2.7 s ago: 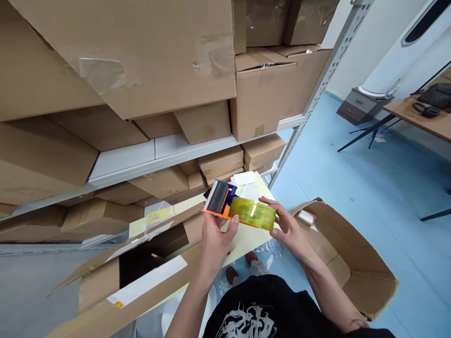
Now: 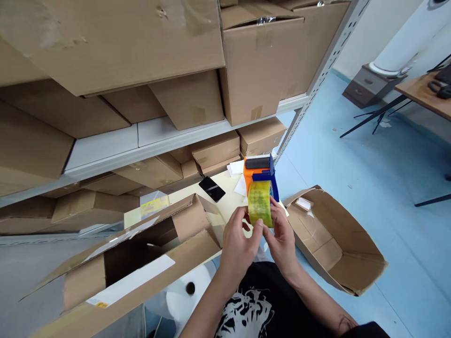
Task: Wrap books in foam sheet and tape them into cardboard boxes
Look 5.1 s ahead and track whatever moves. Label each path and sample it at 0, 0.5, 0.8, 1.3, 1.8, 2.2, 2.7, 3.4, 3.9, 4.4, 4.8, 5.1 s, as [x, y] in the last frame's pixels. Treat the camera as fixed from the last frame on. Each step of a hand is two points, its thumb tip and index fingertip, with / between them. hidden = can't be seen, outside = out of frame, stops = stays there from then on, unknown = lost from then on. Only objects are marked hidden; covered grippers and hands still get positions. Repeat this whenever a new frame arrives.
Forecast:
orange and blue tape dispenser with yellow tape roll: [260, 191] [262, 191] [261, 193] [261, 193] [261, 194] [261, 197] [259, 197] [266, 216] [265, 213] stops
left hand: [257, 217]/[256, 212] [258, 213]/[259, 216] [261, 211]/[259, 211] [260, 216]/[258, 211] [263, 216]/[261, 214] [260, 222]/[257, 218] [263, 220]/[262, 215] [262, 219]/[272, 213] [262, 216]/[264, 217] [259, 216]/[267, 210] [258, 219]/[270, 206] [258, 217]/[269, 203]
right hand: [259, 223]/[259, 214] [259, 224]/[259, 216] [256, 225]/[258, 217] [258, 226]/[259, 222] [260, 227]/[260, 221] [258, 231]/[259, 226] [260, 231]/[264, 230] [273, 222]/[268, 218] [270, 213]/[267, 215] [272, 210]/[266, 211] [276, 209]/[269, 210] [281, 207]/[271, 207]

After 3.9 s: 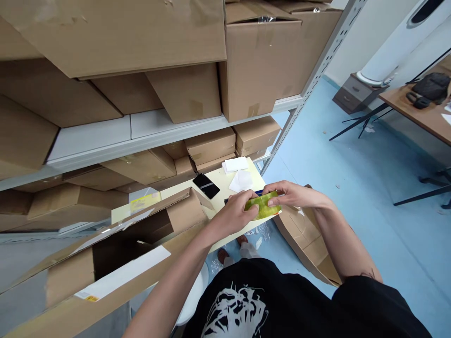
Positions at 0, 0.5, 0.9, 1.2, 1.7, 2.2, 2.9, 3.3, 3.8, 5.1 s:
orange and blue tape dispenser with yellow tape roll: [261, 204] [258, 204] [259, 204] [259, 202] [260, 203] [252, 196] [250, 192] [249, 190] [248, 191] [256, 204]
left hand: [258, 206]/[259, 208] [255, 207]/[263, 202] [255, 210]/[265, 198] [255, 207]/[265, 195] [259, 203]/[266, 198] [248, 202]/[257, 188] [248, 203]/[251, 196] [246, 201]/[247, 196] [247, 203]/[251, 197] [254, 201]/[259, 192]
right hand: [266, 204]/[263, 206] [268, 201]/[262, 203] [272, 199]/[264, 202] [276, 198]/[266, 199] [278, 196]/[269, 199] [268, 194]/[266, 199] [262, 201]/[262, 205] [262, 202]/[262, 205] [261, 203]/[261, 206] [276, 200]/[269, 206]

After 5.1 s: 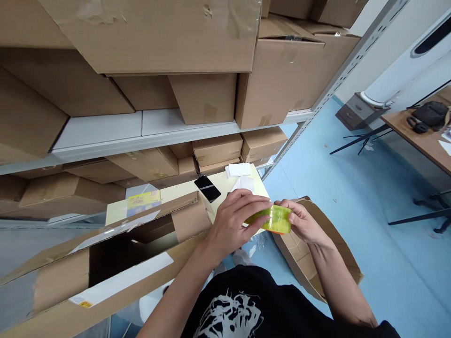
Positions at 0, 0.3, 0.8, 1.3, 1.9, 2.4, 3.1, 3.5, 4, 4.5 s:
orange and blue tape dispenser with yellow tape roll: [268, 217] [270, 216] [268, 217] [269, 213] [266, 213] [266, 214] [266, 203] [261, 203] [259, 201] [254, 198]
left hand: [269, 214]/[275, 206] [272, 216]/[272, 210] [275, 221]/[268, 213] [265, 212]/[270, 205] [260, 211]/[263, 209] [259, 209]/[264, 210] [265, 216]/[268, 206] [258, 212]/[261, 207] [256, 210]/[258, 211] [250, 212]/[253, 208]
right hand: [289, 215]/[279, 219] [290, 214]/[281, 219] [288, 211]/[279, 218] [287, 210]/[280, 217] [281, 210]/[276, 216] [281, 212]/[275, 217] [279, 214]/[276, 219] [274, 215]/[272, 218] [273, 215]/[270, 217] [269, 216]/[262, 210]

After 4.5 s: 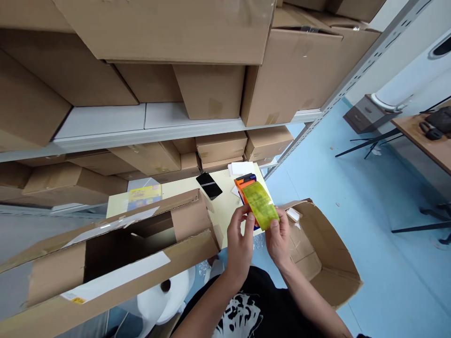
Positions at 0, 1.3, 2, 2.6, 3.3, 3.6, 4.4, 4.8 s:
orange and blue tape dispenser with yellow tape roll: [256, 200] [257, 193] [259, 190] [259, 191] [264, 192] [267, 192] [270, 195] [270, 196]
left hand: [252, 215]/[255, 210] [256, 206]/[260, 202] [263, 199]/[261, 198] [261, 204]/[261, 201] [263, 203]/[263, 205] [265, 202]/[265, 206] [268, 204]/[268, 208] [269, 204]/[269, 209]
right hand: [271, 219]/[264, 212] [265, 213]/[260, 211] [265, 209]/[264, 212] [263, 211]/[262, 211] [266, 214]/[264, 211] [270, 213]/[268, 211] [272, 217]/[271, 213] [273, 218]/[271, 213]

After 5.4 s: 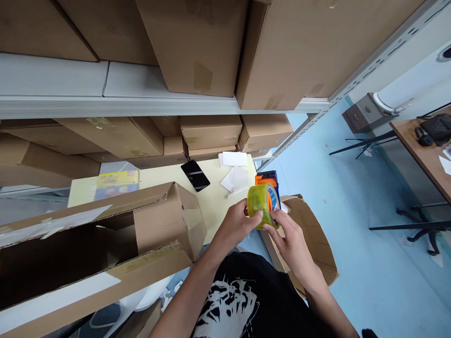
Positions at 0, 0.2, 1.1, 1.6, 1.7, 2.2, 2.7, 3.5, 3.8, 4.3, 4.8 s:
left hand: [263, 212]/[262, 210] [261, 213]/[260, 212] [263, 211]/[262, 209] [259, 213]/[259, 215] [260, 213]/[260, 214] [262, 211]/[262, 213] [259, 213]/[260, 214] [265, 212]/[263, 213] [267, 211]/[265, 214] [263, 215]/[261, 219] [265, 208]/[265, 209]
right hand: [265, 225]/[263, 219] [265, 226]/[264, 220] [265, 225]/[263, 219] [266, 227]/[264, 221] [266, 227]/[265, 221] [267, 227]/[265, 221] [267, 228]/[264, 222] [271, 228]/[268, 222] [270, 231]/[267, 224] [272, 234]/[268, 226] [274, 224]/[271, 221]

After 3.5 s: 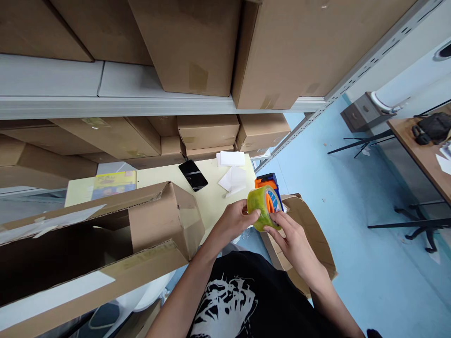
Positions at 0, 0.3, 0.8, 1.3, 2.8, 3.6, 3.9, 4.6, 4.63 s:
orange and blue tape dispenser with yellow tape roll: [265, 202] [266, 202] [266, 205] [261, 203] [274, 224] [274, 220] [272, 222] stops
left hand: [261, 211]/[259, 212] [262, 210]/[261, 213] [259, 214]/[257, 218] [260, 207]/[261, 208] [262, 214]/[265, 223] [261, 209]/[261, 216] [258, 210]/[259, 219] [259, 209]/[259, 215] [259, 209]/[258, 215]
right hand: [266, 227]/[263, 221] [266, 229]/[263, 222] [267, 233]/[264, 225] [269, 222]/[266, 220] [278, 214]/[272, 223] [274, 209]/[269, 217] [271, 211]/[267, 218] [270, 210]/[264, 217] [269, 210]/[264, 217]

